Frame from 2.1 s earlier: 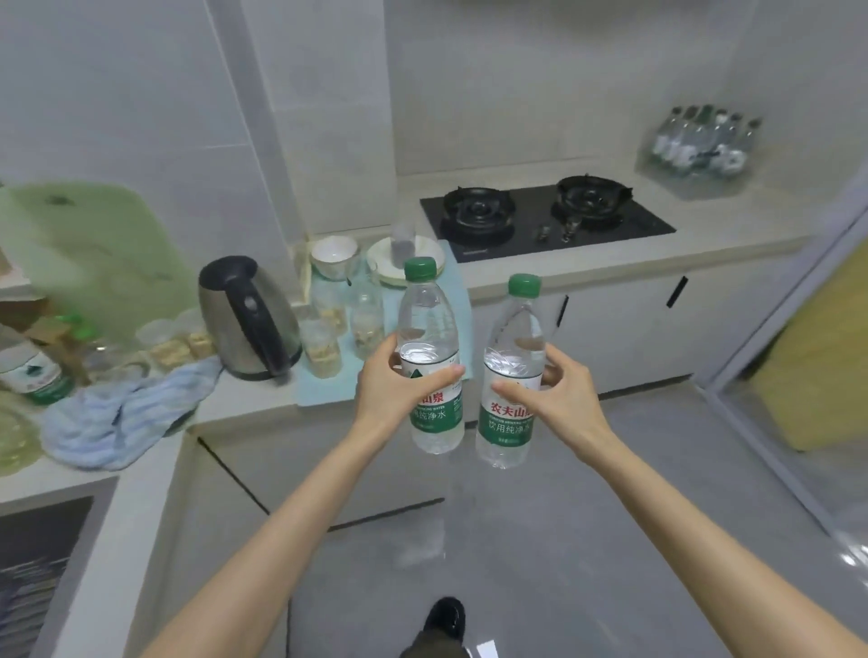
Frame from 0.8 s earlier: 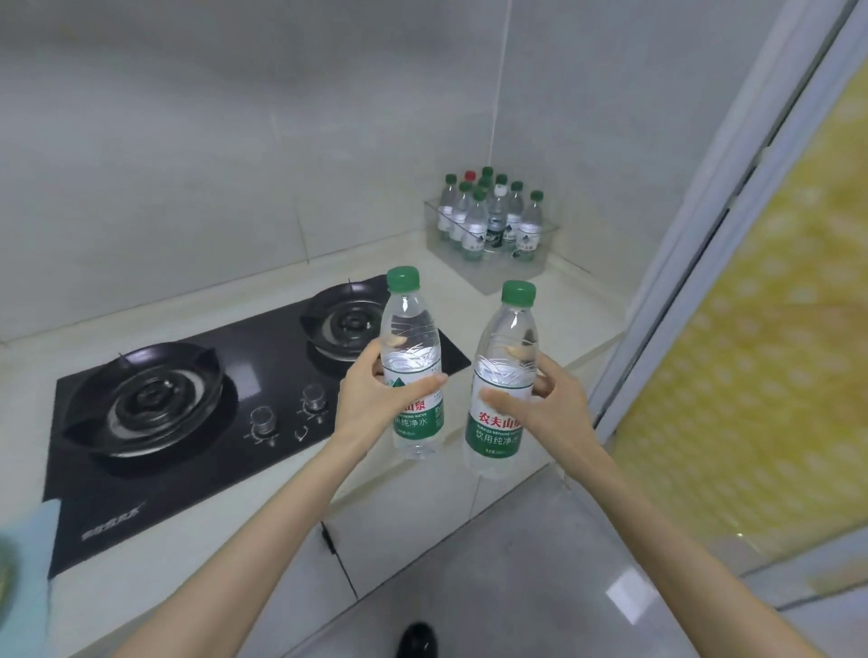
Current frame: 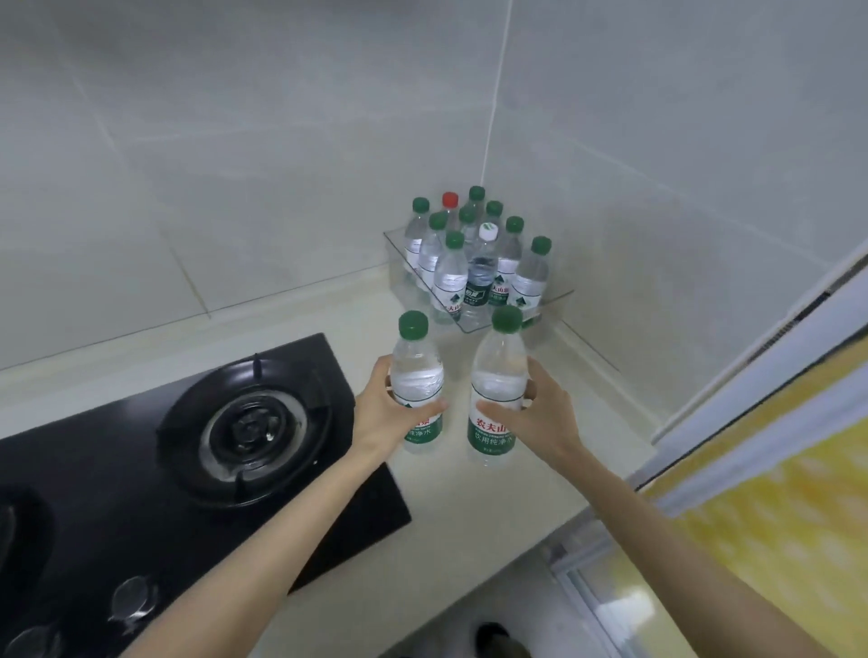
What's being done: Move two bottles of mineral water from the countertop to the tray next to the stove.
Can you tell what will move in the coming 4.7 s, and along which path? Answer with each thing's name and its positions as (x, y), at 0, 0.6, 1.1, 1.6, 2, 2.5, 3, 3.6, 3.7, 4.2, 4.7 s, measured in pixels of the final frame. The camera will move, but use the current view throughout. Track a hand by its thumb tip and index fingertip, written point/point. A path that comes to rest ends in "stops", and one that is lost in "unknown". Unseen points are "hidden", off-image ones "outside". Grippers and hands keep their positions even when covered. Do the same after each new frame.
small green-capped water bottle: (418, 383) (432, 386) (440, 387) (452, 388) (449, 390) (449, 389) (449, 389) (452, 356) (459, 320) (504, 241) (492, 281)
small green-capped water bottle: (496, 387) (482, 376) (488, 383) (507, 380) (547, 286) (525, 261) (513, 283) stops
left hand: (448, 407)/(412, 369) (468, 391)/(419, 369) (462, 395)/(421, 363) (455, 355)/(437, 333) (453, 357)/(437, 341) (452, 358)/(439, 345) (452, 359)/(437, 343) (447, 325)/(431, 305) (458, 288)/(441, 265) (502, 206)/(487, 183) (498, 255)/(487, 243)
right hand: (479, 406)/(498, 365) (482, 397)/(479, 358) (491, 404)/(482, 362) (495, 359)/(493, 345) (528, 229)/(526, 209) (500, 227)/(506, 212) (501, 253)/(508, 237) (500, 265)/(499, 242) (501, 265)/(498, 240) (506, 263)/(500, 235) (506, 268)/(497, 242)

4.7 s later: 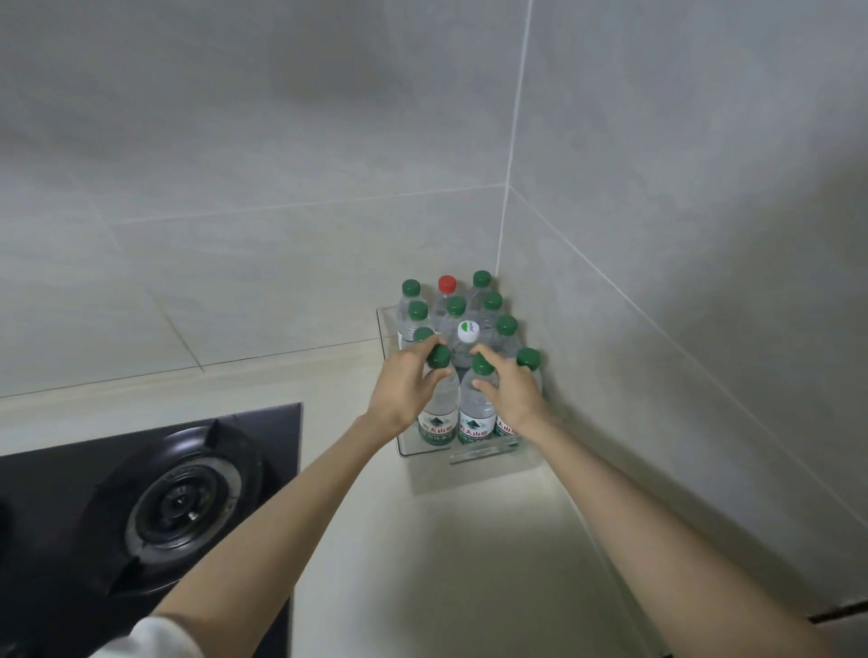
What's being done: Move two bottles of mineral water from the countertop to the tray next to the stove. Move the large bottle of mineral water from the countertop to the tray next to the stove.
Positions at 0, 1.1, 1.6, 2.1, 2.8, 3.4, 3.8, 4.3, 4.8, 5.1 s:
left hand: (452, 370)/(445, 353) (385, 365)/(386, 334) (134, 560)/(140, 513) outside unknown
right hand: (474, 381)/(472, 348) (439, 370)/(432, 323) (230, 501)/(199, 469) outside unknown

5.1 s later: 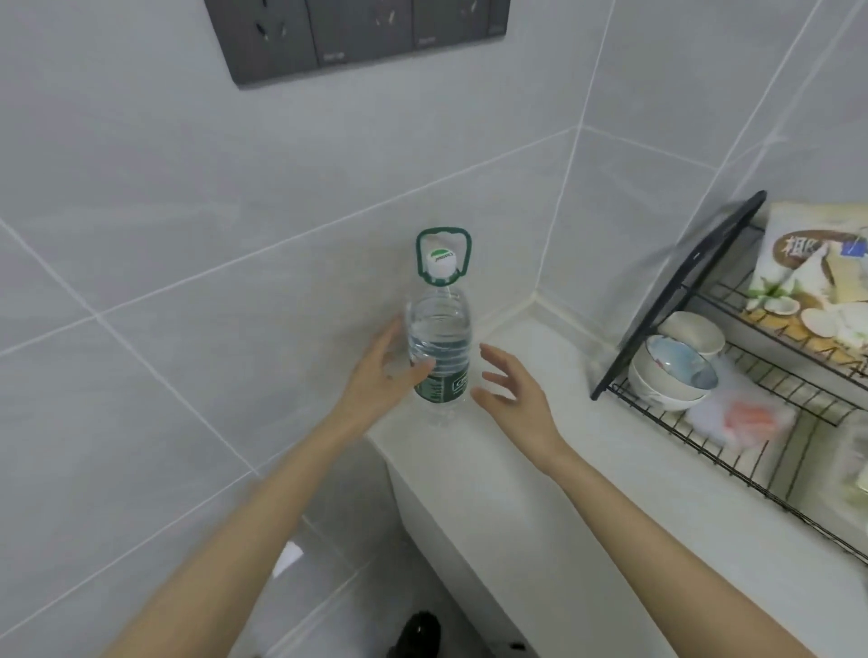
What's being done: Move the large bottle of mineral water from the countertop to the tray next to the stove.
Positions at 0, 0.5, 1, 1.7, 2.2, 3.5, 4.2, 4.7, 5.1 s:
large water bottle with green handle: (439, 339) (443, 346) (448, 352) (574, 429) outside hidden hidden hidden hidden
left hand: (435, 360)/(406, 312) (462, 350)/(441, 310) (464, 343)/(446, 311) (604, 393)/(595, 369) outside unknown
right hand: (474, 389)/(482, 347) (488, 403)/(473, 350) (454, 407)/(482, 360) (548, 464)/(576, 433) outside unknown

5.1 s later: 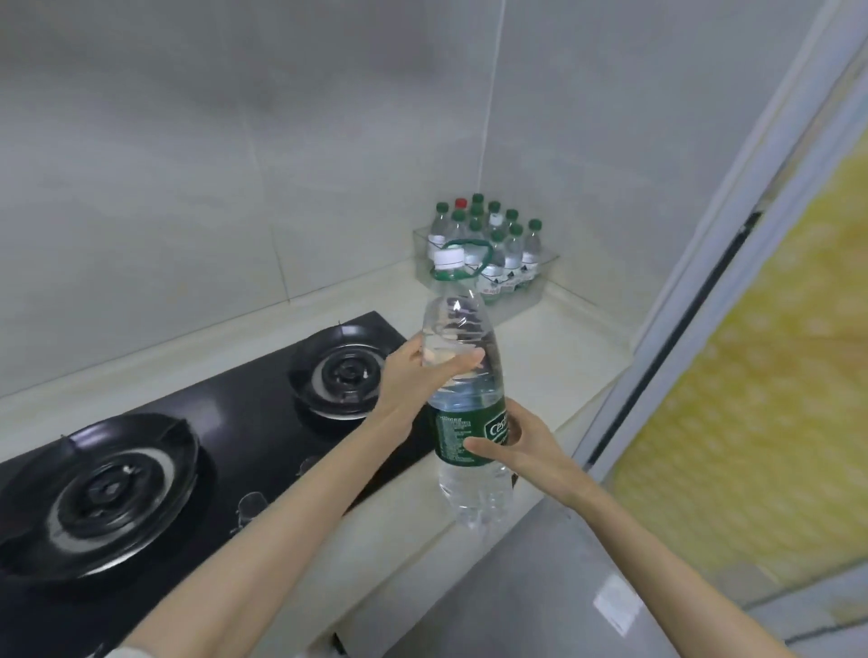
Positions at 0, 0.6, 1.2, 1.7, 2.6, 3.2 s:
large water bottle with green handle: (465, 393) (476, 288) (479, 293) (473, 303) (467, 271) (428, 238)
left hand: (481, 358)/(462, 342) (488, 277)/(473, 256) (498, 292)/(470, 264) (452, 327)/(448, 321) (443, 326)/(448, 334) (408, 285)/(418, 293)
right hand: (462, 442)/(469, 399) (477, 329)/(477, 301) (481, 326)/(474, 305) (480, 331)/(476, 307) (464, 281)/(465, 247) (422, 244)/(433, 224)

